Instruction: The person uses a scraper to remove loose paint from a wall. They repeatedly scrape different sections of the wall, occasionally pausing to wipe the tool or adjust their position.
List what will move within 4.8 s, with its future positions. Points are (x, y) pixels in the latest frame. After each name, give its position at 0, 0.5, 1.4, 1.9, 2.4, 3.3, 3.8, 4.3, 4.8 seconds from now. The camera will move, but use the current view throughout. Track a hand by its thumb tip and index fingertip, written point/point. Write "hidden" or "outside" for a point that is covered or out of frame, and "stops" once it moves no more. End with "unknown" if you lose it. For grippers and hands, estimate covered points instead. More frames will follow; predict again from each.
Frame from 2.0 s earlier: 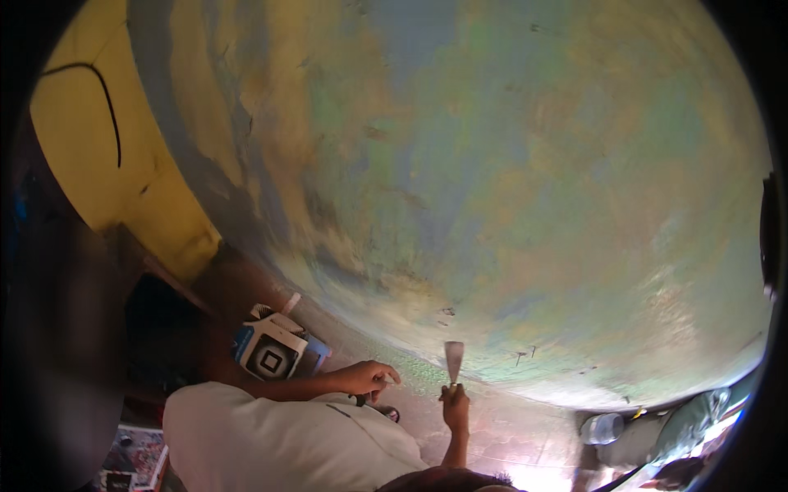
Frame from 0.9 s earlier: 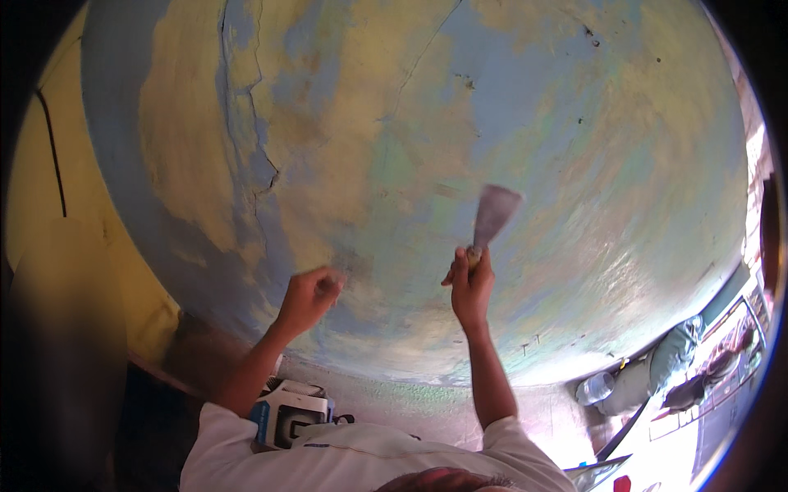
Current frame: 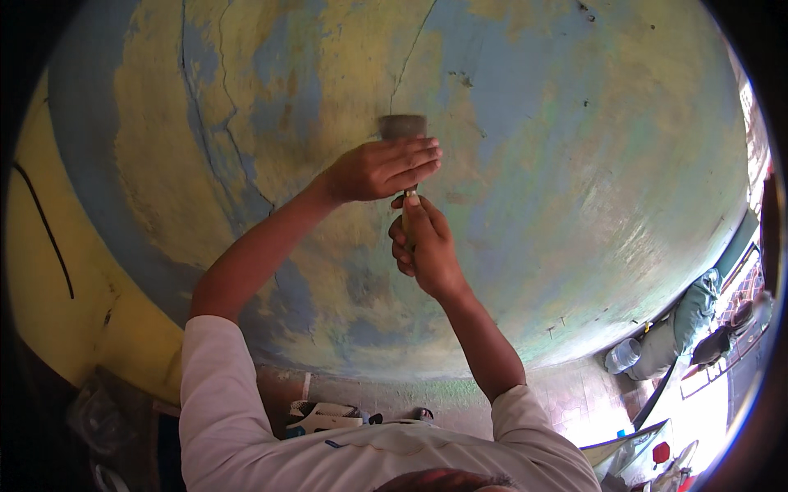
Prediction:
metal scraper with yellow handle: (408, 175) (409, 179) (430, 181) (434, 168) (442, 165) (441, 157) (435, 159) (443, 136) (441, 139)
left hand: (420, 174)/(436, 160) (422, 165)/(437, 152) (442, 168)/(461, 160) (443, 165)/(459, 157) (450, 158)/(467, 150) (450, 152)/(466, 144) (442, 153)/(462, 143) (453, 128)/(472, 119) (449, 129)/(473, 122)
right hand: (411, 195)/(391, 207) (420, 187)/(394, 203) (439, 192)/(414, 203) (450, 193)/(422, 203) (456, 184)/(431, 199) (455, 175)/(429, 189) (451, 178)/(423, 191) (460, 151)/(431, 165) (448, 155)/(428, 172)

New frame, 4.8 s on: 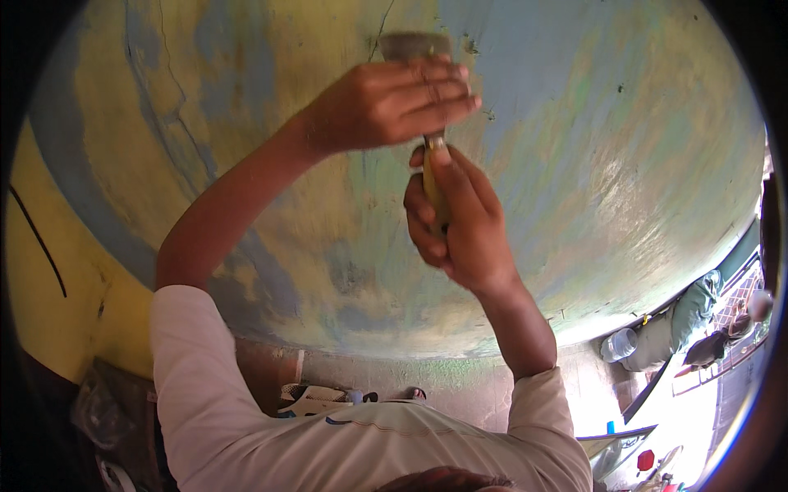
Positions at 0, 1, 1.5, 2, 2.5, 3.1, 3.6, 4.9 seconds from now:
metal scraper with yellow handle: (431, 123) (431, 102) (421, 84) (412, 44) (405, 30) (397, 36) (411, 24) (427, 6)
left hand: (444, 108)/(476, 101) (437, 87)/(472, 81) (426, 69)/(468, 64) (420, 37)/(460, 24) (395, 28)/(456, 17) (396, 32)/(446, 20) (415, 22)/(467, 12) (475, 1)/outside
right hand: (438, 147)/(411, 167) (442, 119)/(412, 147) (431, 103)/(399, 126) (424, 61)/(386, 84) (426, 51)/(384, 76) (415, 51)/(375, 76) (435, 38)/(390, 61) (432, 14)/(396, 34)

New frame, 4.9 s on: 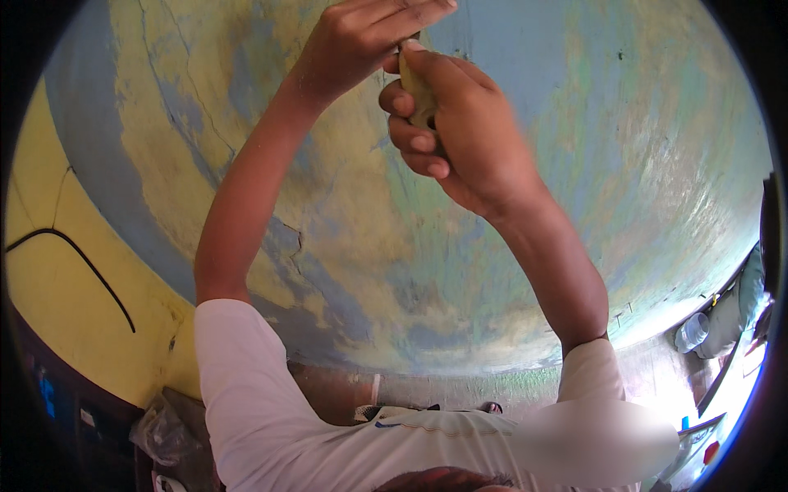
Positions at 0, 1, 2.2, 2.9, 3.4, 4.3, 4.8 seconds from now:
metal scraper with yellow handle: (408, 37) (482, 254) (449, 121) (444, 138) (507, 149) outside (473, 360)
left hand: (447, 18)/outside (445, 307)/(476, 304) (443, 111)/(461, 96) (437, 116)/(460, 106) (425, 278)/(441, 265) (413, 402)/(417, 399) (406, 448)/(406, 447)
right hand: (410, 45)/(389, 69) (490, 283)/(473, 294) (467, 150)/(437, 158) (456, 150)/(427, 162) (514, 177)/(513, 175) outside (486, 365)/(503, 354)

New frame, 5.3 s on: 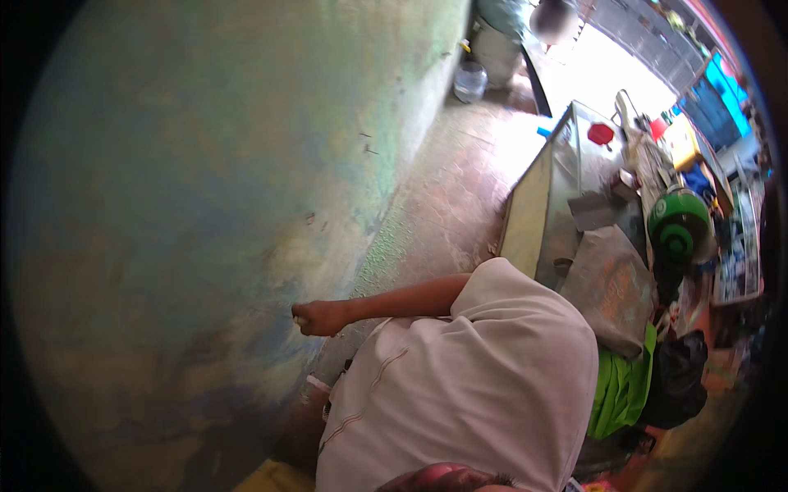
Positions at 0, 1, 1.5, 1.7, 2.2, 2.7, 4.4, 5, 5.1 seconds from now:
metal scraper with yellow handle: (299, 321) (634, 225) (514, 262) (489, 298) (481, 308) (470, 319) (486, 357) (496, 351) (484, 362)
dark rectangular sheet: (592, 212) (591, 208) (461, 252) (442, 278) (423, 311) (444, 296) (466, 316) (472, 324) (472, 324)
left hand: (335, 362)/(338, 362) (379, 249)/(381, 252) (453, 250)/(461, 254) (438, 270)/(433, 274) (417, 299)/(408, 290) (432, 308)/(431, 301) (446, 331)/(442, 315) (452, 334)/(454, 322) (438, 315)/(448, 311)
right hand: (304, 331)/(297, 317) (610, 219)/(620, 228) (487, 263)/(496, 271) (476, 294)/(482, 301) (450, 315)/(446, 311) (459, 317)/(461, 305) (489, 342)/(487, 336) stops

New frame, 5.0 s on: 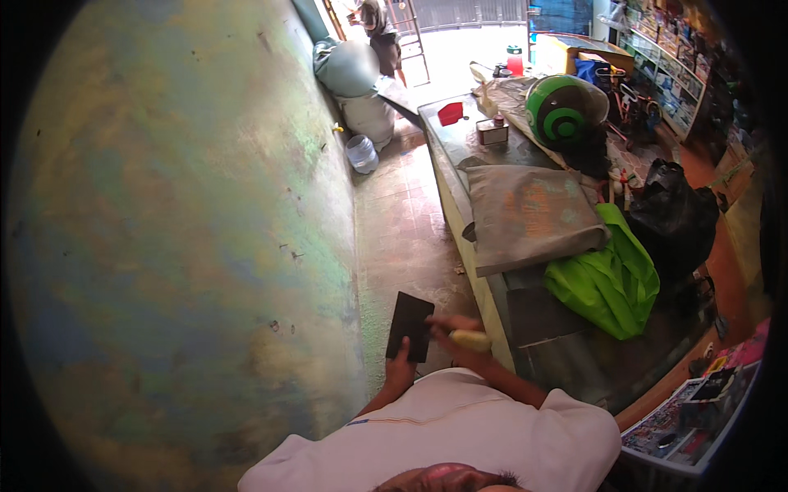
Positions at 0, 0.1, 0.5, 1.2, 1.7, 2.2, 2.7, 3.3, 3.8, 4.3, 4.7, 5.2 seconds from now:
metal scraper with yellow handle: (446, 335) (438, 348) (442, 351) (435, 363) (432, 360) (445, 311) (399, 293) (317, 258) (298, 216) (312, 189) (299, 235) (308, 287)
dark rectangular sheet: (410, 326) (409, 326) (415, 329) (403, 337) (396, 338) (392, 327) (370, 313) (298, 283) (280, 247) (286, 243) (284, 287) (317, 337)
left hand: (417, 348)/(416, 338) (394, 339)/(404, 332) (421, 349)/(418, 338) (387, 352)/(394, 342) (383, 353)/(391, 345) (388, 340)/(376, 318) (377, 344)/(356, 301) (279, 294)/(298, 281) (258, 262)/(284, 237) (291, 243)/(294, 243) (293, 284)/(292, 291) (328, 336)/(326, 339)
right hand: (434, 332)/(429, 321) (431, 334)/(426, 324) (432, 338)/(428, 331) (421, 359)/(415, 354) (414, 356)/(407, 349) (439, 291)/(422, 303) (389, 284)/(380, 288) (308, 251)/(306, 262) (288, 226)/(292, 233) (306, 184)/(303, 200) (294, 245)/(289, 252) (312, 310)/(310, 317)

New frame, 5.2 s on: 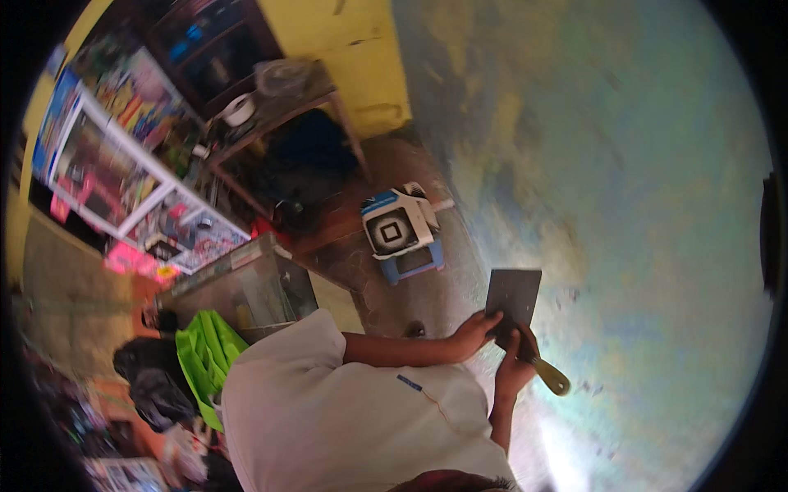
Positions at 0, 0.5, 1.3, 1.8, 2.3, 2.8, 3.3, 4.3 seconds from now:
metal scraper with yellow handle: (532, 358) (479, 287) (457, 221) (427, 188) (366, 103) (329, 102) (327, 105) (376, 92)
dark rectangular sheet: (511, 306) (435, 259) (420, 223) (397, 200) (362, 124) (332, 120) (340, 116) (369, 101)
left hand: (497, 312)/(503, 309) (421, 269)/(432, 270) (432, 258)/(420, 238) (402, 219)/(399, 222) (357, 134)/(369, 141) (324, 129)/(338, 131) (331, 130)/(342, 128) (359, 112)/(368, 115)
right hand: (518, 333)/(520, 324) (450, 276)/(454, 268) (429, 215)/(428, 210) (404, 188)/(406, 186) (351, 111)/(359, 110) (320, 109)/(327, 109) (320, 107)/(326, 107) (361, 92)/(368, 94)

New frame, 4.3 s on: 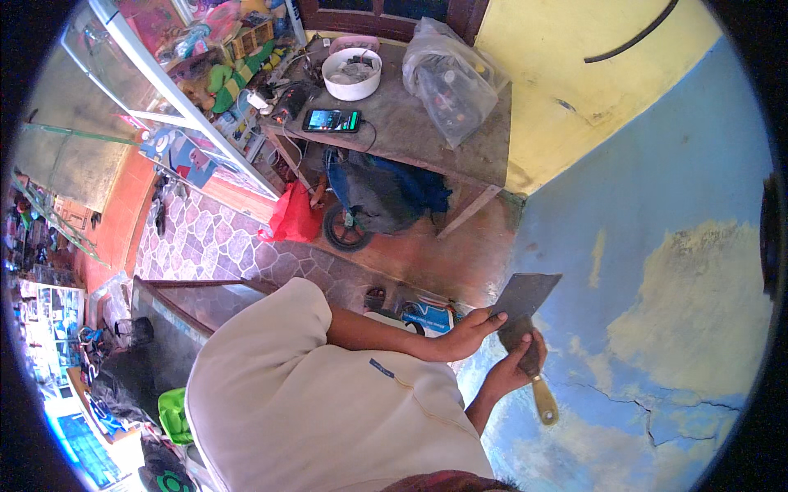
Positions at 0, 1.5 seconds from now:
dark rectangular sheet: (521, 306) (537, 310)
left hand: (498, 318)/(503, 314) (512, 320)/(517, 322)

